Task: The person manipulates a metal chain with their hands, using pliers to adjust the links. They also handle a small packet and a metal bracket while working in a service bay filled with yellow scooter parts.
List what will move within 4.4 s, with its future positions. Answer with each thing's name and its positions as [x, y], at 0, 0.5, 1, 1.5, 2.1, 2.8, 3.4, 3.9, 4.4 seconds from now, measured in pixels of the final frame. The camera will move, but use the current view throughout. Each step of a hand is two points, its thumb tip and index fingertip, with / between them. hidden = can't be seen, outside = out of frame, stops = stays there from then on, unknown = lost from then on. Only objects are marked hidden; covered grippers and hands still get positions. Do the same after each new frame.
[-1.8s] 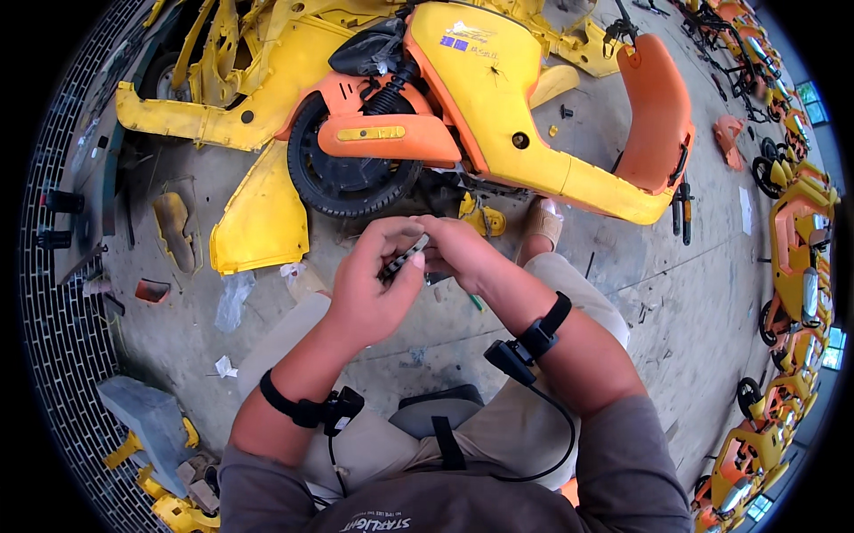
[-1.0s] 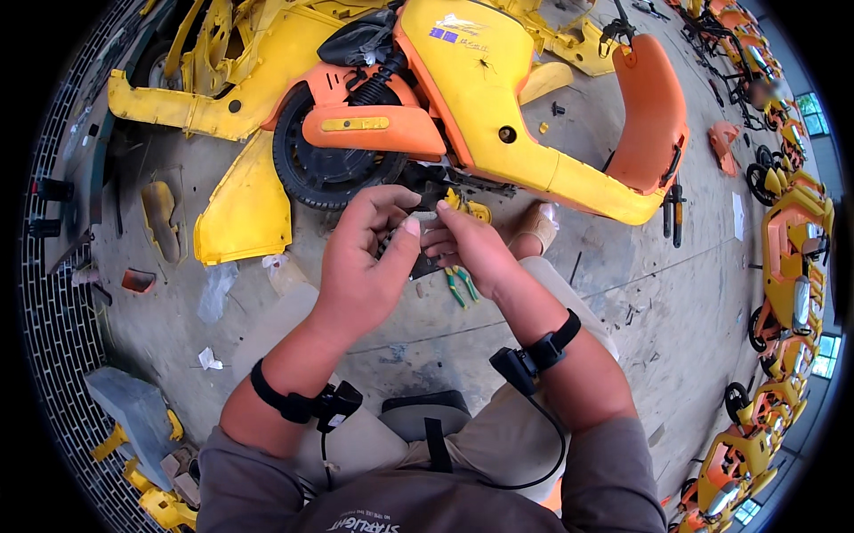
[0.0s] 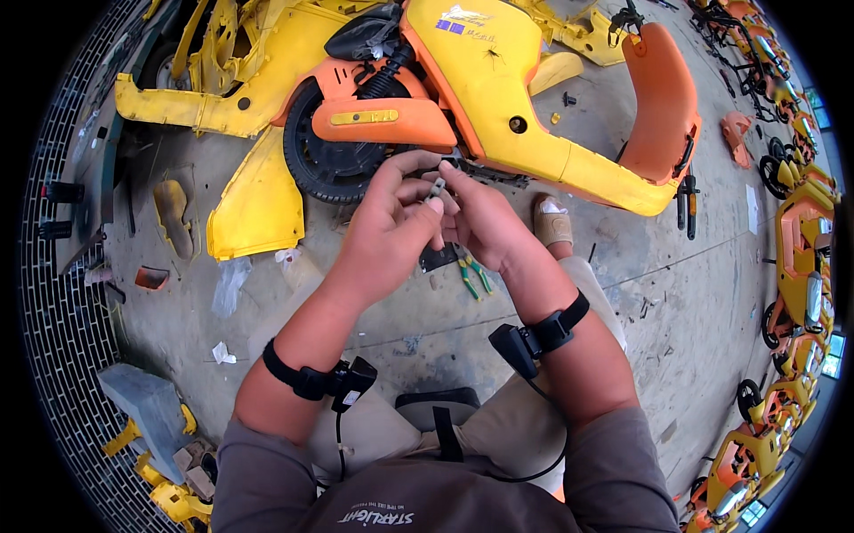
long dark metal chain: [436, 189] [496, 195] [514, 201] [501, 203] [500, 208] [503, 206] [518, 191] [479, 183] [499, 180]
left hand: [437, 203]/[437, 164] [469, 239]/[462, 238] [476, 260]/[459, 249] [472, 270]/[456, 257] [473, 274]/[459, 264] [475, 274]/[460, 262] [457, 223]/[468, 214] [454, 197]/[469, 191] [462, 222]/[460, 207]
right hand: [450, 168]/[427, 185] [551, 143]/[537, 131] [557, 153]/[544, 140] [531, 155]/[519, 142] [523, 156]/[510, 147] [532, 152]/[520, 143] [574, 145]/[562, 140] [533, 135]/[515, 135] [538, 134]/[520, 133]

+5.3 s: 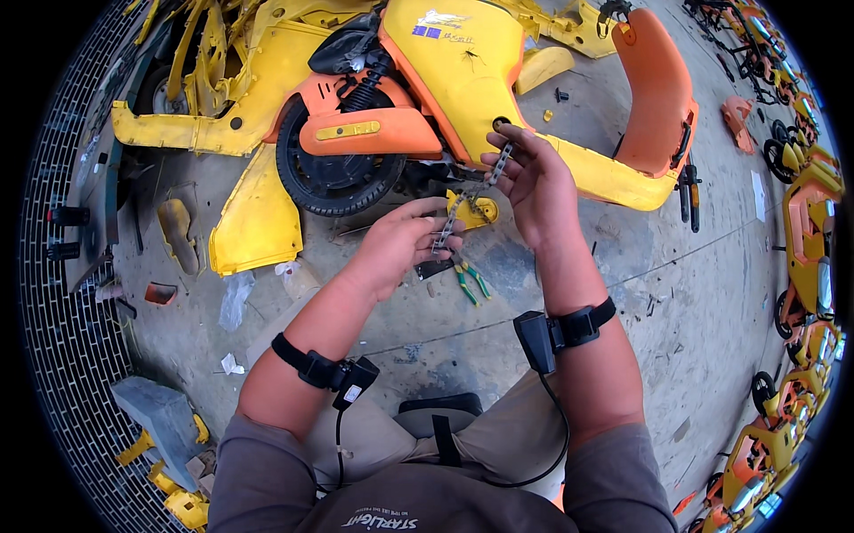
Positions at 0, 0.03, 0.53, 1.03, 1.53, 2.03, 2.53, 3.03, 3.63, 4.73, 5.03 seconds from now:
long dark metal chain: [478, 191] [478, 191] [475, 195] [484, 192] [459, 199] [465, 185] [483, 211] [510, 229] [505, 223] [446, 227] [449, 225]
left hand: [432, 220]/[445, 204] [433, 221]/[446, 206] [437, 232]/[445, 219] [441, 252]/[457, 213] [410, 243]/[424, 212] [403, 251]/[409, 240] [390, 270]/[388, 262] [400, 274]/[393, 274] [381, 270]/[379, 269] [406, 228]/[448, 243] [409, 242]/[449, 244]
right hand: [527, 133]/[503, 129] [528, 133]/[504, 129] [534, 128]/[507, 123] [528, 131]/[508, 122] [498, 154]/[488, 139] [489, 157]/[480, 142] [477, 156]/[465, 147] [514, 200]/[503, 192] [498, 187]/[483, 179] [511, 136]/[487, 135] [522, 132]/[501, 129]

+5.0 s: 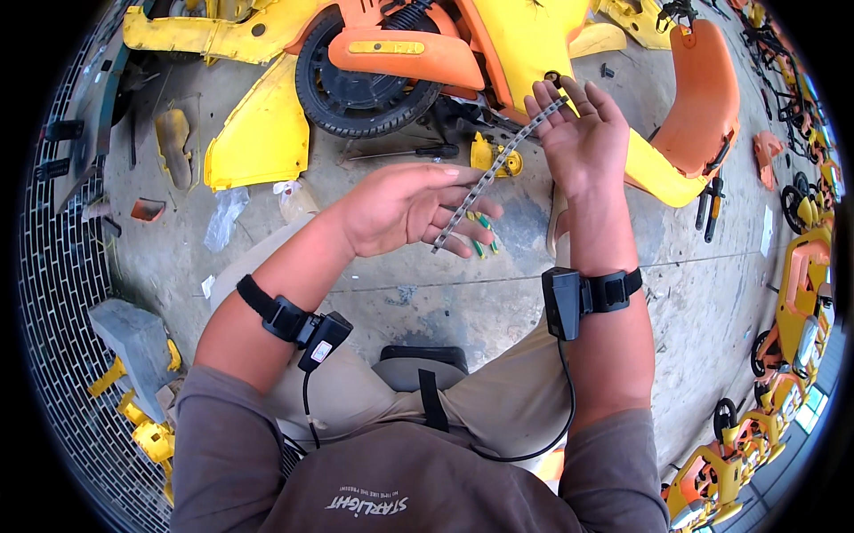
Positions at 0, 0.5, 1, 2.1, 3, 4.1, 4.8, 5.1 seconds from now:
long dark metal chain: [496, 163] [521, 150] [535, 180] [617, 151] [627, 160] [538, 163] [519, 161] [502, 165]
left hand: [456, 168]/[493, 182] [477, 197]/[493, 198] [485, 219]/[507, 222] [472, 289]/[486, 276] [494, 305]/[478, 301] [448, 274]/[433, 265] [451, 271]/[442, 243] [466, 238]/[463, 208]
right hand: [592, 89]/[566, 80] [602, 94]/[571, 85] [591, 105]/[567, 113] [682, 88]/[667, 52] [700, 120]/[683, 64] [596, 110]/[561, 103] [597, 86]/[542, 83] [576, 89]/[523, 85]

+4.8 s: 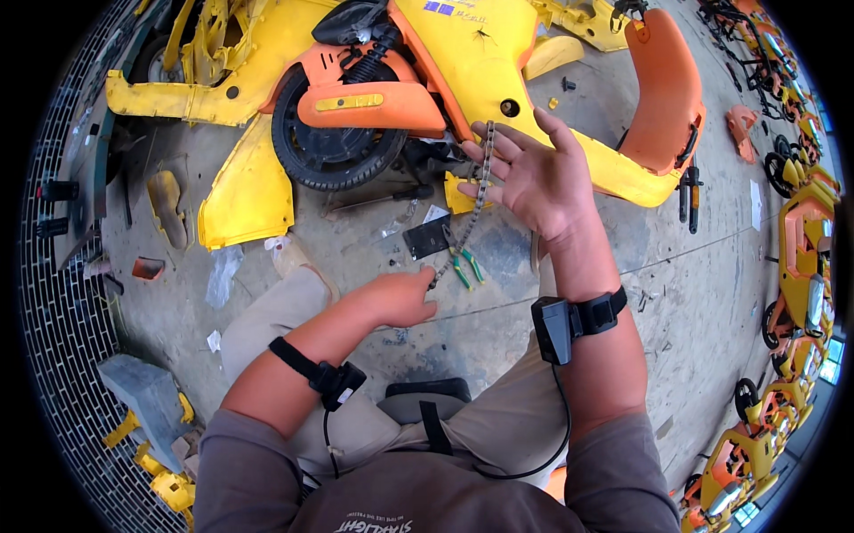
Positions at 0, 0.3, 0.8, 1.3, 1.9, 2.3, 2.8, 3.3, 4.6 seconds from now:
long dark metal chain: [480, 197] [465, 204] [470, 189] [468, 199] [460, 191] [455, 219] [458, 228] [490, 191] [458, 204]
left hand: [434, 308]/[424, 283] [444, 276]/[438, 248] [438, 209]/[471, 227] [434, 219]/[463, 220] [434, 216]/[452, 203] [430, 202]/[459, 201] [421, 186]/[470, 209] [453, 299]/[452, 272] [324, 275]/[318, 251]
right hand: [538, 113]/[489, 119] [514, 123]/[470, 126] [533, 115]/[498, 113] [533, 121]/[513, 121] [514, 129]/[509, 131] [500, 140]/[485, 145] [493, 149]/[480, 156] [491, 162]/[487, 165] [416, 336]/[414, 330]

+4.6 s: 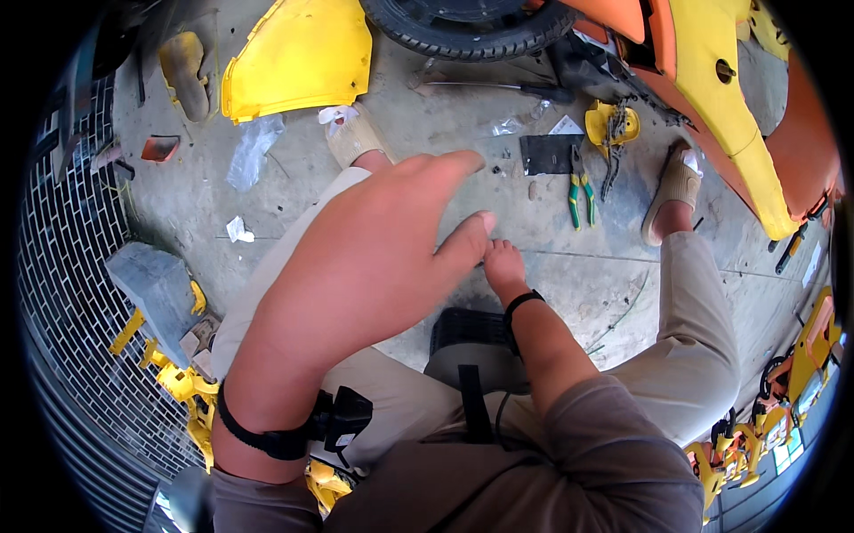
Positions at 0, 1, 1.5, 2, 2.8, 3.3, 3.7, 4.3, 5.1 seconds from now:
short silver chain loop: hidden [630, 176] [694, 205] [745, 179] [728, 169] [721, 167] [748, 187] [721, 143] [739, 157]
left hand: [472, 226]/[457, 169] [652, 203]/[613, 162] [698, 168]/[686, 163] [784, 135]/[744, 59] [737, 165]/[701, 81] [745, 117]/[741, 88] [736, 166]/[717, 105] [733, 192]/[718, 118] [718, 208]/[703, 175]
right hand: [491, 257]/[489, 250] [651, 196]/[629, 202] [745, 180]/[716, 176] [735, 214]/[706, 196] [715, 203]/[725, 184] [684, 226]/[694, 179] [757, 244]/[755, 176] [704, 191]/[713, 139] [779, 163]/[746, 128]

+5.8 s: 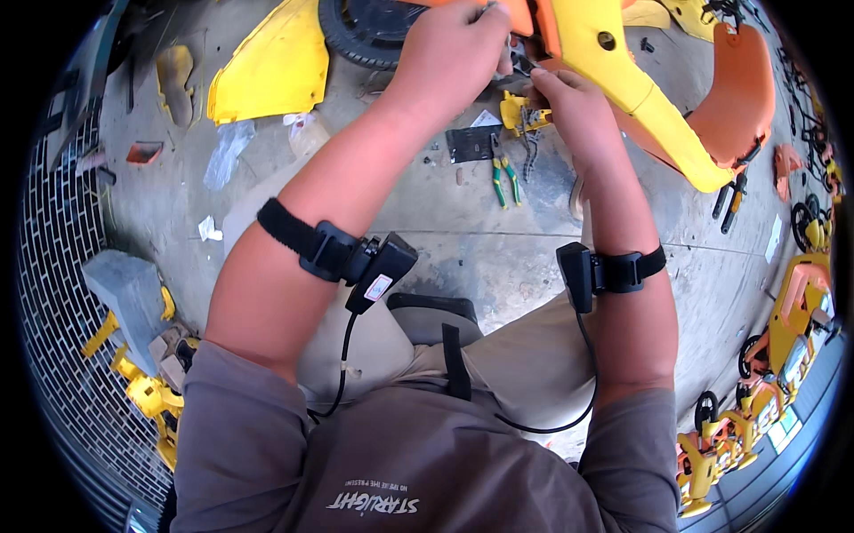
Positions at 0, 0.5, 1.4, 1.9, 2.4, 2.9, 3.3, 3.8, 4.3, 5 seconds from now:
short silver chain loop: [496, 11] [431, 30] [331, 79] [477, 50] [503, 81] [479, 92] [489, 68] [515, 69] [511, 45] [542, 66]
left hand: [506, 15]/[503, 33] outside [343, 101]/[340, 67] [482, 77]/[470, 40] [510, 105]/[502, 70] [478, 107]/[476, 77] [483, 94]/[491, 58] [499, 88]/[510, 66] [500, 50]/[511, 47] [532, 41]/[529, 51]
right hand: [533, 72]/[527, 85] [434, 204]/[438, 201] [413, 258]/[414, 258] [493, 192]/[504, 195] [610, 126]/[611, 145] [483, 147]/[487, 133] [484, 122]/[489, 103] [512, 99]/[510, 79] [533, 67]/[532, 66] [582, 59]/[564, 54]

